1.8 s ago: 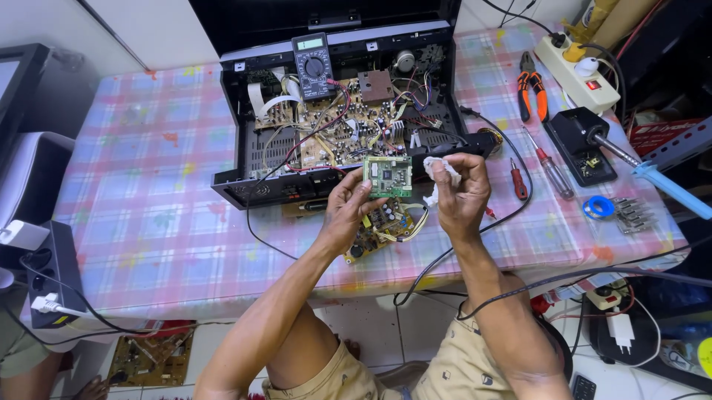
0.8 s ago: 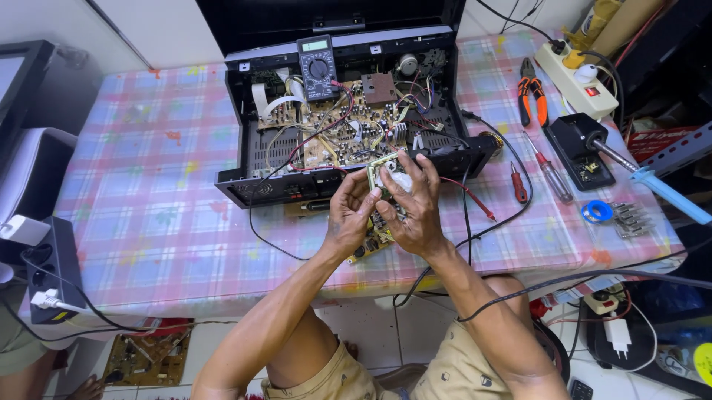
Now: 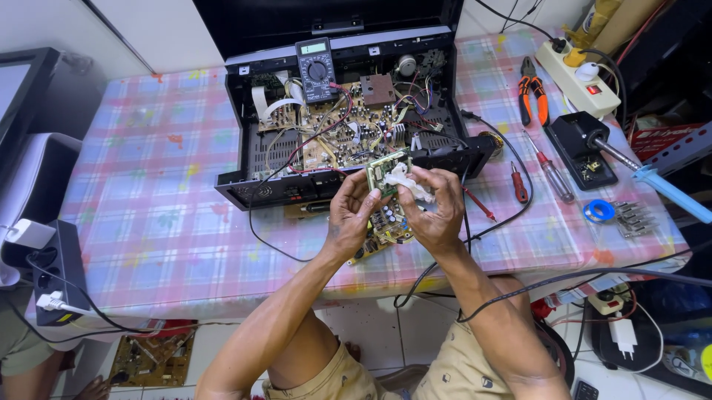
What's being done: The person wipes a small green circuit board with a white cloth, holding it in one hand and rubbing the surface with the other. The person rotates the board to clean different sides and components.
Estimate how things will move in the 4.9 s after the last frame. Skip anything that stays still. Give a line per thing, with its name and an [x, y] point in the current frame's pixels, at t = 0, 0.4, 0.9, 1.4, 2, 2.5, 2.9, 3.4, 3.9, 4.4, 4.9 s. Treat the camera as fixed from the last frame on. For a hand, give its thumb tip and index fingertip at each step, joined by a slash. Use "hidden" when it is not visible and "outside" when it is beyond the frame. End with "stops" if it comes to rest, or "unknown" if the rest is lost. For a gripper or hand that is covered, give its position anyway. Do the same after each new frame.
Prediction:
crumpled white cloth: [408, 182] [398, 176] [403, 184] [404, 175] [440, 178] [394, 186] [388, 190] [392, 195] [386, 193] [412, 196] [408, 200]
left hand: [378, 191]/[375, 168] [384, 195]/[380, 171] [386, 197]/[384, 172] [387, 201]/[385, 175] [363, 185]/[360, 163] [372, 190]/[364, 168] [362, 185]/[355, 166] [370, 188]/[361, 168] [362, 183]/[357, 164] [382, 191]/[382, 173] [387, 194]/[388, 175]
right hand: [399, 187]/[413, 170] [391, 188]/[386, 176] [403, 189]/[400, 186] [399, 185]/[395, 182] [449, 171]/[442, 156] [388, 198]/[379, 176] [381, 199]/[375, 192] [392, 195]/[389, 193] [386, 201]/[376, 195] [401, 188]/[398, 182] [393, 192]/[396, 189]

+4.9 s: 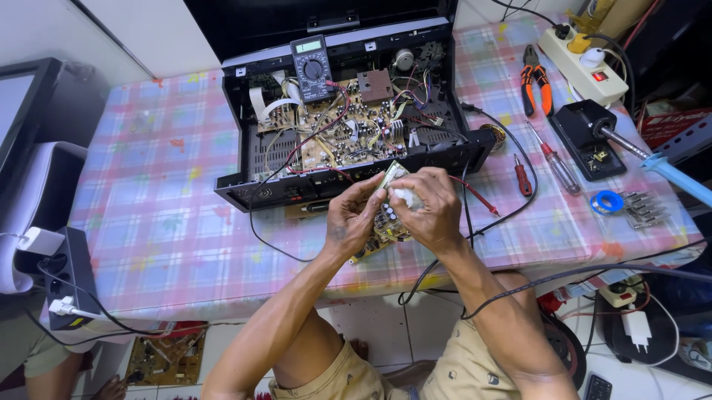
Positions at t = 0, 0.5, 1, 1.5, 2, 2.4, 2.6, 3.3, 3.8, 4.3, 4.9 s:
small green circuit board: [392, 180] [397, 186] [394, 189] [385, 195] [381, 186] [379, 195] [383, 197] [382, 196] [382, 191] [382, 187] [389, 188]
crumpled white cloth: [406, 197] [421, 189] [424, 184] [406, 188] [435, 172] [415, 187] [418, 188] [415, 195] [420, 193] [414, 189] [420, 184]
left hand: [384, 191]/[385, 172] [389, 197]/[392, 168] [379, 190]/[378, 161] [389, 197]/[384, 164] [384, 200]/[371, 165] [384, 202]/[370, 162] [384, 198]/[367, 159] [388, 206]/[377, 162] [387, 199]/[372, 158] [387, 197]/[372, 159] [390, 204]/[378, 164]
right hand: [390, 190]/[393, 186] [407, 179]/[405, 182] [414, 184]/[413, 178] [393, 190]/[390, 180] [428, 166]/[428, 158] [398, 189]/[396, 180] [403, 184]/[403, 179] [399, 198]/[406, 183] [408, 187]/[406, 181] [392, 190]/[398, 180] [399, 191]/[411, 172]

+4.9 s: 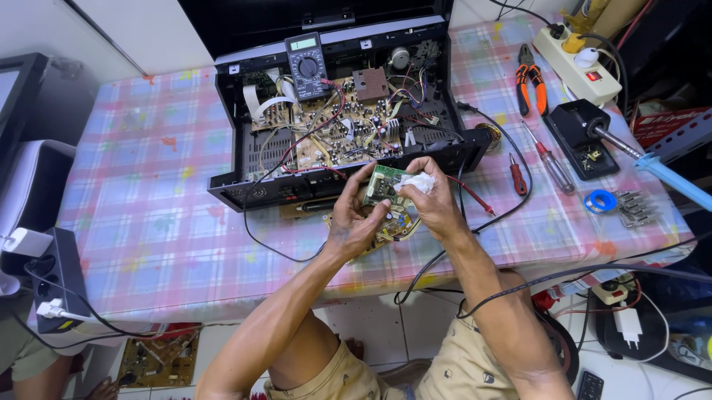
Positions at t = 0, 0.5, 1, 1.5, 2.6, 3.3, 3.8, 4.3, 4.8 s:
small green circuit board: [386, 187] [384, 189] [381, 190] [390, 195] [387, 191] [378, 182] [371, 176] [374, 177] [367, 175]
crumpled white cloth: [417, 183] [431, 174] [418, 188] [422, 186] [428, 186] [420, 188] [428, 177] [389, 187] [397, 192]
left hand: [387, 203]/[375, 162] [378, 194]/[370, 163] [381, 200]/[379, 179] [385, 206]/[378, 166] [386, 199]/[373, 154] [377, 189]/[359, 149] [370, 185]/[351, 152] [381, 195]/[366, 160] [369, 192]/[351, 159]
right hand: [396, 190]/[408, 171] [408, 174]/[415, 162] [397, 192]/[405, 171] [401, 187]/[404, 180] [406, 184]/[412, 170] [397, 179]/[401, 172] [402, 173]/[407, 165] [387, 183]/[388, 181] [387, 188]/[375, 178]

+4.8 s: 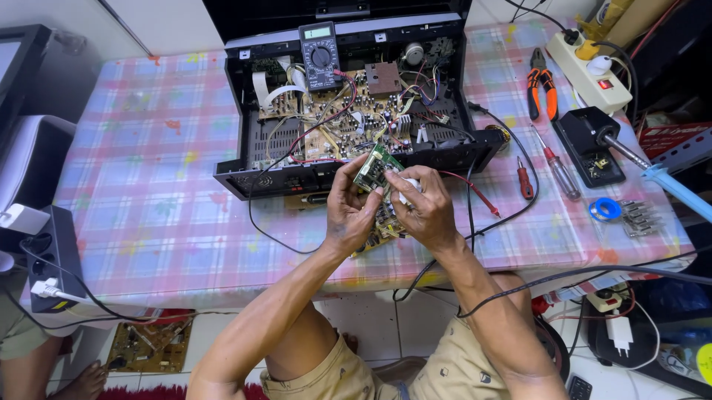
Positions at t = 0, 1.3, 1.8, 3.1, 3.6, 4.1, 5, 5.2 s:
small green circuit board: [378, 171] [391, 174] [395, 173] [396, 182] [395, 178] [388, 174] [391, 172] [398, 174]
crumpled white cloth: [407, 190] [409, 201] [407, 199] [456, 176] [449, 175] [422, 193] [411, 200] [411, 205]
left hand: [379, 188]/[363, 154] [389, 192]/[381, 152] [389, 200]/[380, 162] [381, 195]/[371, 153] [390, 190]/[380, 148] [381, 195]/[372, 145] [385, 197]/[376, 159] [389, 196]/[379, 151]
right hand: [397, 185]/[386, 175] [398, 195]/[395, 195] [395, 190]/[395, 180] [455, 168]/[445, 157] [438, 169]/[440, 155] [409, 190]/[404, 181] [394, 198]/[394, 191] [394, 205]/[396, 197]

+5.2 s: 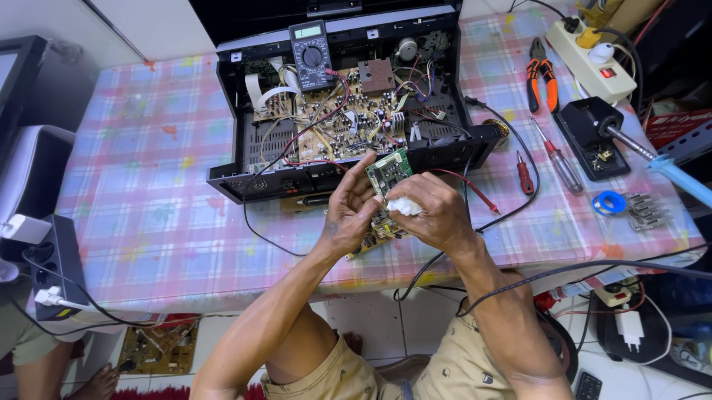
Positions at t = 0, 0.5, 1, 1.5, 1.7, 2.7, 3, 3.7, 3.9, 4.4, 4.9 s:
small green circuit board: [390, 174] [376, 167] [373, 165] [383, 169] stops
crumpled white cloth: [404, 206] [446, 177] [395, 203] [398, 207] [422, 189] [427, 191] [430, 190] [394, 199] [399, 204] [459, 179] [405, 199]
left hand: [381, 197]/[369, 152] [363, 188]/[345, 144] [363, 185]/[346, 146] [365, 183]/[354, 146] [373, 185]/[360, 147] [373, 187]/[361, 149] [373, 188]/[359, 150] [369, 192]/[357, 155] [365, 191]/[354, 158] [364, 188]/[350, 149] [374, 195]/[360, 158]
right hand: [386, 206]/[387, 198] [428, 171]/[428, 166] [387, 203]/[380, 189] [387, 209]/[376, 198] [397, 188]/[396, 176] [410, 183]/[415, 178] [414, 179]/[414, 176] [386, 196]/[383, 181] [385, 202]/[386, 192] [450, 169]/[447, 166] [391, 190]/[391, 182]

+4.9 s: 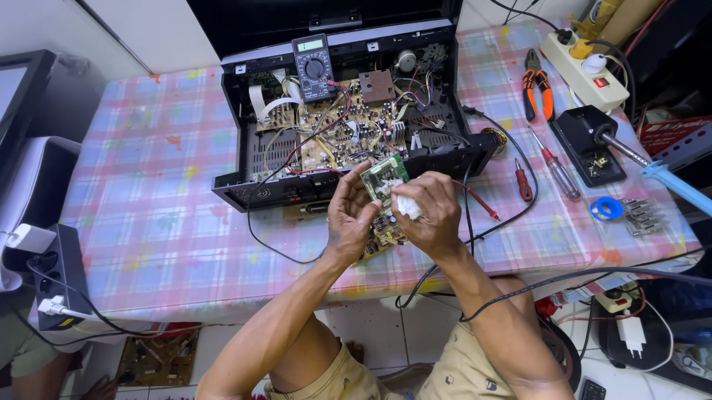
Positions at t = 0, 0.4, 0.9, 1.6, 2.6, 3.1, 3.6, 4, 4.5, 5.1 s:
small green circuit board: [386, 180] [376, 178] [384, 184] [383, 183] [391, 185] [392, 193] [387, 185] [383, 181] [379, 178] [384, 181]
crumpled white cloth: [406, 204] [396, 203] [431, 193] [440, 172] [439, 183] [435, 188] [458, 175] [430, 190] [442, 185] [426, 193]
left hand: [376, 201]/[362, 165] [374, 197]/[359, 161] [367, 194]/[357, 156] [369, 193]/[359, 153] [375, 193]/[368, 156] [377, 195]/[375, 161] [378, 189]/[378, 165] [375, 186]/[374, 163] [369, 188]/[367, 167] [375, 191]/[375, 165]
right hand: [392, 196]/[392, 188] [389, 202]/[385, 184] [419, 186]/[416, 181] [427, 171]/[432, 147] [420, 176]/[424, 163] [413, 185]/[418, 167] [440, 161]/[439, 155] [405, 192]/[409, 177] [414, 180]/[417, 173] [400, 192]/[400, 181]

